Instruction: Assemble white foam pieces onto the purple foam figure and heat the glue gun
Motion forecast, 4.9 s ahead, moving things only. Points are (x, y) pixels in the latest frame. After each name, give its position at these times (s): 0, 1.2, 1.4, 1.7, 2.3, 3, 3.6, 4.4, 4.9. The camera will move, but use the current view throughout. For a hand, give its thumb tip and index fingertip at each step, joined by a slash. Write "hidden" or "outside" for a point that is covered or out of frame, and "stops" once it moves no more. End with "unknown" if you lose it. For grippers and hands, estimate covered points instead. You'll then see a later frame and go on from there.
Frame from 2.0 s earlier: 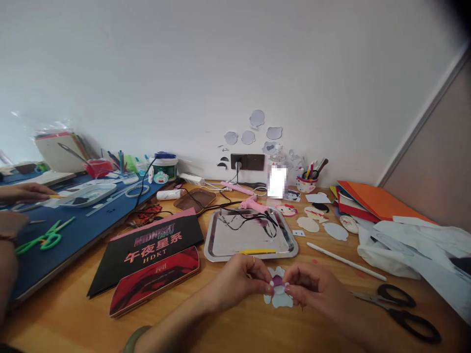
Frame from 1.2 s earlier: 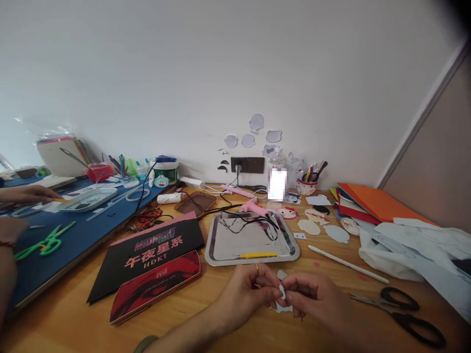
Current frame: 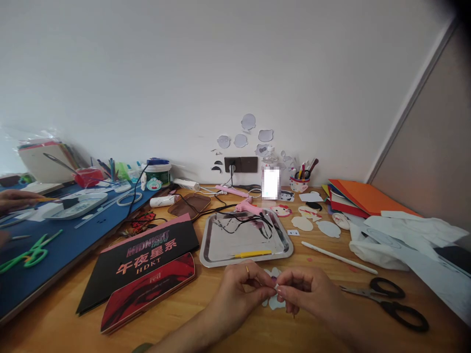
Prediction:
small white foam piece: (277, 287) (274, 282) (274, 283) (275, 284) (275, 284) (273, 279) (290, 257) (295, 247) (295, 248)
left hand: (278, 292)/(275, 290) (277, 286)/(273, 287) (277, 287)/(270, 285) (275, 289)/(272, 285) (273, 287)/(273, 286) (272, 279)/(271, 280) (257, 255)/(255, 259) (243, 244)/(243, 248) (242, 244)/(242, 248)
right hand: (276, 287)/(277, 294) (276, 282)/(271, 284) (278, 285)/(271, 282) (277, 286)/(275, 276) (278, 286)/(280, 298) (276, 280)/(272, 284) (292, 256)/(290, 261) (299, 246)/(299, 255) (298, 247)/(296, 252)

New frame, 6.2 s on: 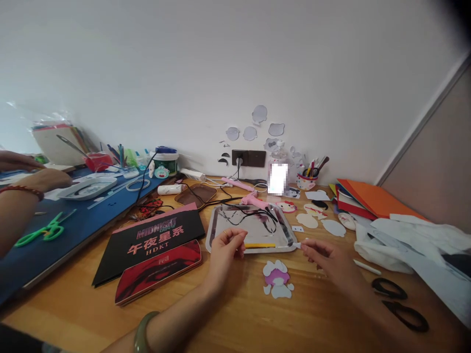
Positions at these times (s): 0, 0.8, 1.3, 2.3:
left hand: (248, 232)/(247, 236) (241, 227)/(241, 232) (247, 250)/(248, 245) (239, 238)/(238, 238)
right hand: (304, 244)/(300, 245) (284, 230)/(282, 240) (294, 237)/(291, 237) (274, 209)/(275, 213)

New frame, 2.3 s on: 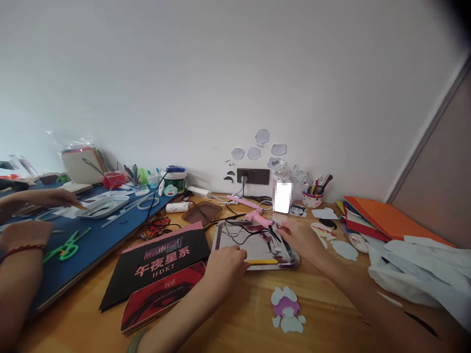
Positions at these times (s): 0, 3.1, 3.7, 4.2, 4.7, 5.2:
pink mini flat iron: (242, 201) hidden (241, 196) stops
white tissue: hidden hidden hidden (327, 205) (265, 180) (261, 196)

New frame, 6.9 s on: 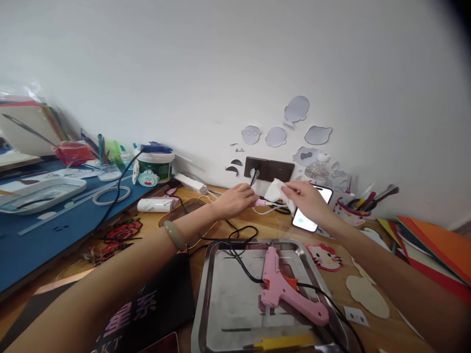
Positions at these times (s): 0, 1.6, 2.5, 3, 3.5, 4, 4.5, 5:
pink mini flat iron: (257, 202) (253, 205) (233, 198) (230, 198) (229, 197) (234, 200) (247, 191) (250, 188)
white tissue: (278, 193) (329, 175) (268, 210) (269, 209) (310, 209) (279, 207) (290, 213) (303, 220)
left hand: (256, 204)/(257, 200) (249, 208)/(251, 205) (263, 208)/(266, 211) (263, 210)/(262, 213) (261, 207)/(261, 209) (275, 214)/(273, 216) (299, 212)/(298, 210) (300, 207)/(295, 209)
right hand: (282, 188)/(281, 194) (331, 171)/(324, 179) (276, 209)/(274, 211) (276, 211)/(269, 209) (309, 194)/(306, 192) (280, 216)/(275, 212) unknown

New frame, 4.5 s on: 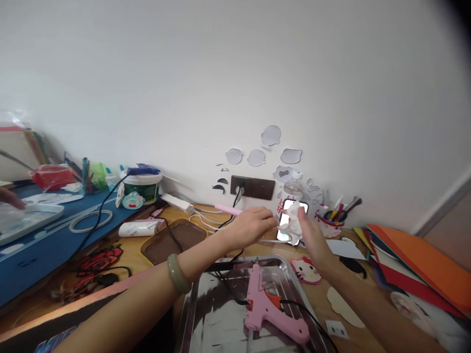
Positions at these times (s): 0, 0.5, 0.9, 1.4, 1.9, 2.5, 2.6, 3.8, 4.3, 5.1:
pink mini flat iron: (230, 210) (233, 206) (244, 208) (243, 216) (244, 227) (240, 213) (238, 213) (188, 186) (204, 216) (204, 219)
white tissue: (270, 228) (280, 235) (292, 223) (294, 216) (283, 230) hidden hidden (252, 235) (251, 233) (253, 217)
left hand: (276, 227)/(277, 226) (278, 223)/(274, 225) (288, 214)/(288, 213) (292, 232)/(290, 230) (291, 263)/(290, 258) (271, 268)/(274, 264) (270, 270)/(273, 265) (208, 196)/(211, 200) (203, 217)/(202, 219) (284, 336)/(259, 283)

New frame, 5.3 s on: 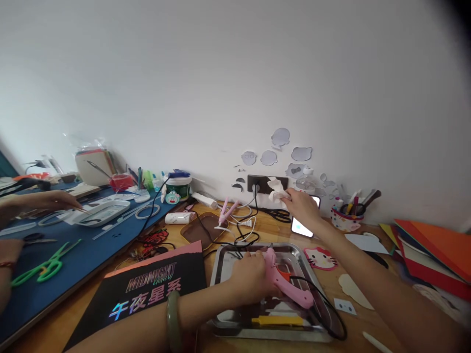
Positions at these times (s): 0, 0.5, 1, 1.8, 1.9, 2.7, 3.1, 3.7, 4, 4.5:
pink hot glue gun: (277, 277) (268, 269) (259, 259) (260, 259) (260, 260) (261, 260) (261, 259) (260, 257) stops
white tissue: (277, 190) (271, 222) (269, 226) (274, 214) (269, 224) (270, 228) (270, 229) (270, 228) (271, 222) (359, 195)
left hand: (282, 296)/(266, 265) (263, 282)/(259, 266) (257, 270)/(256, 255) (254, 271)/(253, 256) (255, 271)/(254, 256) (258, 271)/(256, 254) (258, 270)/(256, 254) (257, 267)/(254, 252) (253, 269)/(252, 250) (255, 265)/(255, 248)
right hand: (283, 203)/(286, 198) (276, 223)/(276, 216) (275, 232)/(274, 226) (276, 220)/(277, 216) (275, 224)/(276, 220) unknown

